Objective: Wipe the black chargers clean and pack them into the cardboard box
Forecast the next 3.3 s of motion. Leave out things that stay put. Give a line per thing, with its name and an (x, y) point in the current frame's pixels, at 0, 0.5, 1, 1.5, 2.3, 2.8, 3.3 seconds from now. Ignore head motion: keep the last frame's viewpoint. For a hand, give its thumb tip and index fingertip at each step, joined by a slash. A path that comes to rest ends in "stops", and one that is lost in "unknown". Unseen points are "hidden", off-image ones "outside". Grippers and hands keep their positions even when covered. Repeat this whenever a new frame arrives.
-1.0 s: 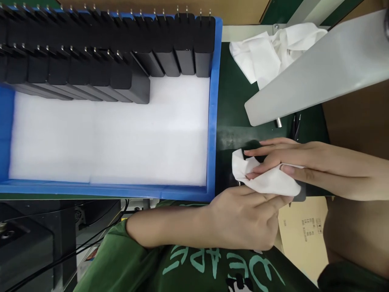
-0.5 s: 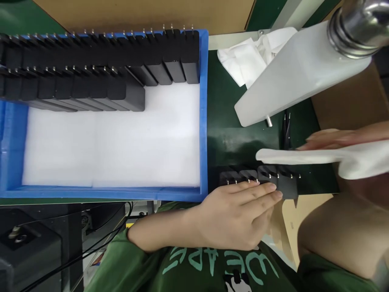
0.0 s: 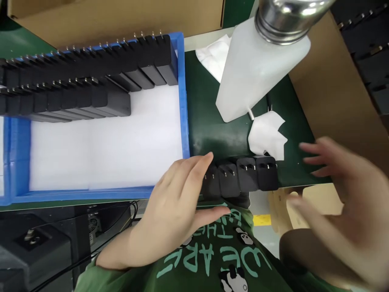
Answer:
white wiping cloth: (267, 135) (267, 135) (267, 135) (267, 135) (267, 135) (267, 135) (301, 127)
pair of black chargers: (220, 180) (229, 178) (146, 235) (136, 261) (109, 232) (120, 217) (127, 216)
pair of black chargers: (257, 174) (255, 177) (244, 233) outside (288, 224) (228, 175) (220, 187)
left hand: (226, 205)/(213, 158) (230, 187)/(228, 169) outside/(151, 175) unknown
right hand: (271, 198)/(295, 147) (236, 191)/(243, 161) (287, 228)/(242, 170) (293, 274)/(242, 212) (275, 192)/(282, 159) (228, 165)/(245, 129) (375, 112)/(371, 108)

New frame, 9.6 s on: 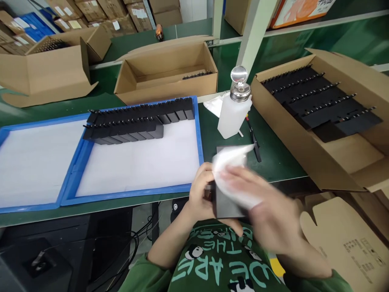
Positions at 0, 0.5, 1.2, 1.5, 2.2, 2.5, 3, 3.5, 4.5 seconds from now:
white wiping cloth: (234, 172) (287, 175) (268, 157) (268, 157) (268, 157) (268, 157) (268, 157) (268, 157) (227, 152)
pair of black chargers: (226, 201) (215, 175) (363, 137) (324, 126) (329, 134) stops
pair of black chargers: (222, 150) (222, 150) (222, 150) (222, 150) (222, 150) (233, 157) (233, 158) (227, 197) (214, 182)
left hand: (243, 249)/(226, 177) (215, 202)/(212, 157) (372, 156)/(361, 126) (349, 143)/(348, 125) (237, 174)/(232, 140) (231, 169)/(232, 153) (213, 176)/(200, 152) (241, 224)/(230, 167) (226, 183)/(222, 164)
right hand: (259, 201)/(243, 172) (302, 159)/(283, 150) outside outside (315, 138)/(357, 136) (283, 161)/(289, 131) (231, 168)/(231, 149) (222, 200)/(226, 173) (231, 181)/(216, 168)

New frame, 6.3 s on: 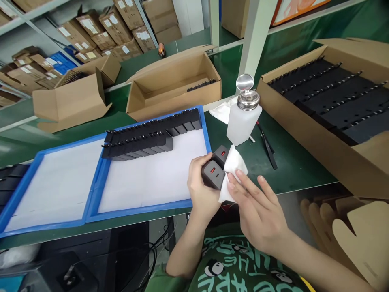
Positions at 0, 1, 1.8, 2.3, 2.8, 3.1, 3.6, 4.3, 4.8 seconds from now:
white wiping cloth: (233, 170) hidden (274, 179) (253, 164) stops
pair of black chargers: (216, 168) (217, 173) (228, 198) (254, 203) outside outside outside outside outside
left hand: (229, 174)/(212, 157) (231, 182)/(209, 164) (242, 216)/(224, 181) (266, 227)/(256, 186) (272, 216)/(263, 169) (271, 208)/(267, 167) (225, 190)/(222, 165) (147, 151)/(143, 139) (155, 155)/(146, 141)

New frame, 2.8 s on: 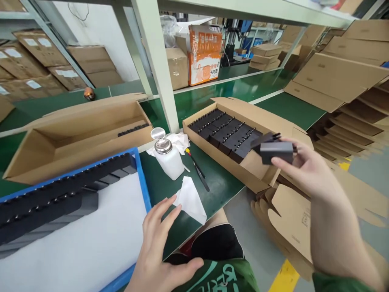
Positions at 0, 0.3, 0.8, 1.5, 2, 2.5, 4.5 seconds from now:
white wiping cloth: (190, 200) (190, 200) (190, 200) (190, 200) (190, 200) (190, 200) (187, 135)
pair of black chargers: (274, 149) (267, 144) (267, 143) (264, 145) stops
row of four black chargers: (61, 213) (61, 213) (61, 213) (68, 207) (55, 216) (104, 228) (188, 207)
left hand: (199, 248)/(180, 205) (199, 237)/(186, 199) (155, 241)/(145, 215) (43, 229)/(37, 212) (62, 230)/(45, 213) (103, 246)/(80, 231) (162, 198)/(144, 169)
right hand: (271, 151)/(278, 135) (264, 140)/(268, 137) (251, 132)/(254, 127) (65, 228)/(61, 198) (56, 227)/(59, 208) (106, 257)/(106, 217) (192, 141)/(187, 126)

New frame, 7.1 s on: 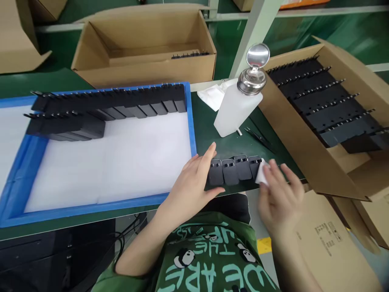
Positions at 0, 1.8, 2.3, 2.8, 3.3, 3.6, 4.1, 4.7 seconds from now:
white wiping cloth: (262, 172) hidden (228, 177) (273, 153) (263, 158) (260, 154) (241, 148) (224, 155)
left hand: (220, 189)/(217, 143) (227, 179)/(231, 145) (220, 176)/(230, 145) (248, 190)/(261, 183) (253, 180)/(261, 176) (252, 179)/(261, 176) stops

